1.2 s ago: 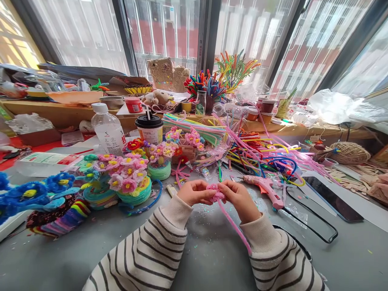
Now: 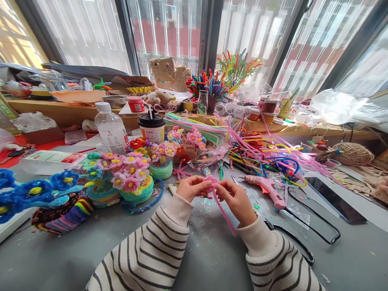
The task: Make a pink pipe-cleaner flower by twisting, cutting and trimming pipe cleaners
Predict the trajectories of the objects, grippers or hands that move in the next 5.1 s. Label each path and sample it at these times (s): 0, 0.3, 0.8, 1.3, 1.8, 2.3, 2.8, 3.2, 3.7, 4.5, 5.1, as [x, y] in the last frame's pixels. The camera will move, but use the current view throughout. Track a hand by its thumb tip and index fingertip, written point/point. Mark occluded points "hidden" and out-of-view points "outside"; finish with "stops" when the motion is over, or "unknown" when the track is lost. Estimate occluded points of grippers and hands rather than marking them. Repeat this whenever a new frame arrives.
left hand: [213, 182]/[210, 182] [214, 183]/[210, 183] [215, 184]/[211, 183] [215, 185]/[210, 185] [214, 185]/[209, 186] [213, 183]/[206, 185] [215, 187]/[211, 186] [217, 191]/[219, 193] [215, 185]/[208, 185] [217, 187]/[213, 187] [218, 185]/[211, 184]
right hand: [217, 188]/[215, 191] [217, 187]/[215, 192] [220, 185]/[218, 188] [219, 185]/[217, 189] [220, 191]/[215, 186] [217, 192]/[216, 189] [217, 187]/[220, 194] [222, 189]/[228, 196] [224, 190]/[221, 184] [218, 189]/[220, 194] [225, 184]/[224, 188]

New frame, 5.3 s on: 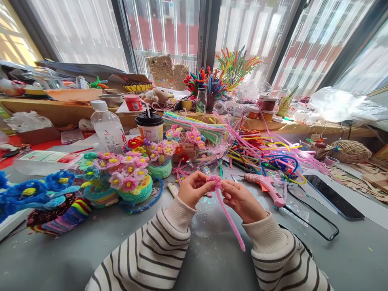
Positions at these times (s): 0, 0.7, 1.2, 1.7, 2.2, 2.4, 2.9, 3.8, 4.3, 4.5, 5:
pink pipe-cleaner flower with stem: [217, 187] [215, 183] [216, 197] [215, 197] [216, 196] [216, 196] [213, 183] [217, 191] [216, 189] [216, 189] [215, 187]
left hand: [216, 184]/[209, 183] [213, 179]/[214, 179] [222, 197]/[218, 197] [224, 198]/[223, 203] [223, 196]/[222, 202] [223, 196]/[222, 202] [215, 183]/[212, 190] [216, 183]/[211, 187] [217, 184]/[211, 185] [216, 185]/[208, 188] [215, 184]/[212, 183]
right hand: [223, 184]/[221, 188] [219, 185]/[216, 185] [220, 186]/[223, 192] [218, 188]/[225, 199] [221, 184]/[224, 198] [222, 183]/[223, 198] [216, 189]/[210, 196] [221, 182]/[220, 190] [220, 183]/[217, 189] stops

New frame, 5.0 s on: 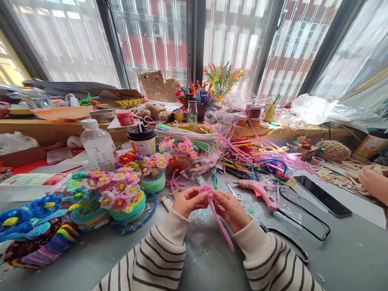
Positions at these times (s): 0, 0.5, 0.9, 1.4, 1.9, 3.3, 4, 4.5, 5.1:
pink pipe-cleaner flower with stem: [209, 197] [210, 201] [201, 198] [200, 201] [203, 203] [198, 195] [195, 193] [199, 196] [207, 195]
small silver scissors: [234, 193] [234, 193] [234, 193] [233, 192] [229, 194] [209, 202] [208, 200] [216, 192] [222, 187]
left hand: [209, 195]/[206, 193] [211, 199]/[207, 201] [205, 189]/[202, 191] [205, 190]/[202, 196] [213, 200]/[211, 199] [202, 189]/[197, 186] [199, 188]/[194, 186] [202, 190]/[196, 187] [210, 198]/[206, 195]
right hand: [214, 192]/[211, 199] [213, 195]/[212, 198] [213, 191]/[211, 204] [237, 195]/[240, 197] [238, 199]/[239, 197] [203, 211]/[215, 215] [204, 209]/[216, 215] [210, 198]/[217, 210] [215, 191]/[220, 202]

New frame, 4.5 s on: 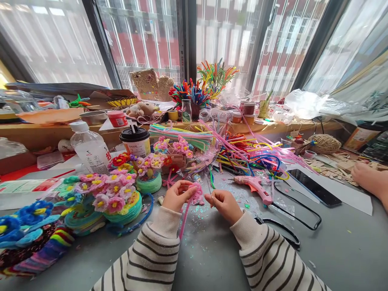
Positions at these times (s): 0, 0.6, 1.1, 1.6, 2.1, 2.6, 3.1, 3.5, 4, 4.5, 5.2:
pink pipe-cleaner flower with stem: [194, 194] [202, 193] [197, 193] [190, 187] stops
small silver scissors: [210, 189] [216, 184] [211, 188] [204, 193] [201, 198] stops
left hand: [197, 188]/[192, 185] [204, 195]/[201, 193] [202, 190]/[202, 195] [196, 184]/[192, 186] [195, 184]/[190, 185] [193, 184]/[189, 184] [195, 184]/[190, 185] [196, 185]/[191, 186] [194, 185]/[190, 186] [192, 183]/[189, 185] [194, 184]/[191, 183]
right hand: [205, 195]/[212, 207] [210, 188]/[215, 198] [204, 194]/[211, 204] [200, 199]/[203, 217] [196, 206]/[201, 221] [196, 206]/[201, 221] [197, 206]/[202, 221] [198, 206]/[203, 221] stops

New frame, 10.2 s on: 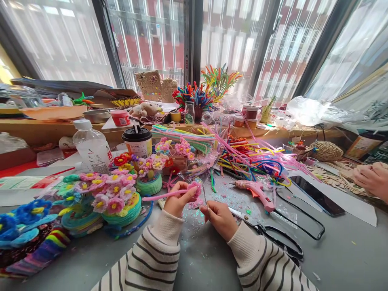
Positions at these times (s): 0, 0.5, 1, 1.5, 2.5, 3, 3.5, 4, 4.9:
left hand: [197, 189]/[189, 189] [197, 188]/[189, 187] [197, 188]/[189, 185] [199, 191]/[195, 185] [199, 191]/[191, 189] [195, 187]/[190, 183] [195, 188]/[183, 181] [195, 188]/[183, 179] [197, 188]/[191, 187]

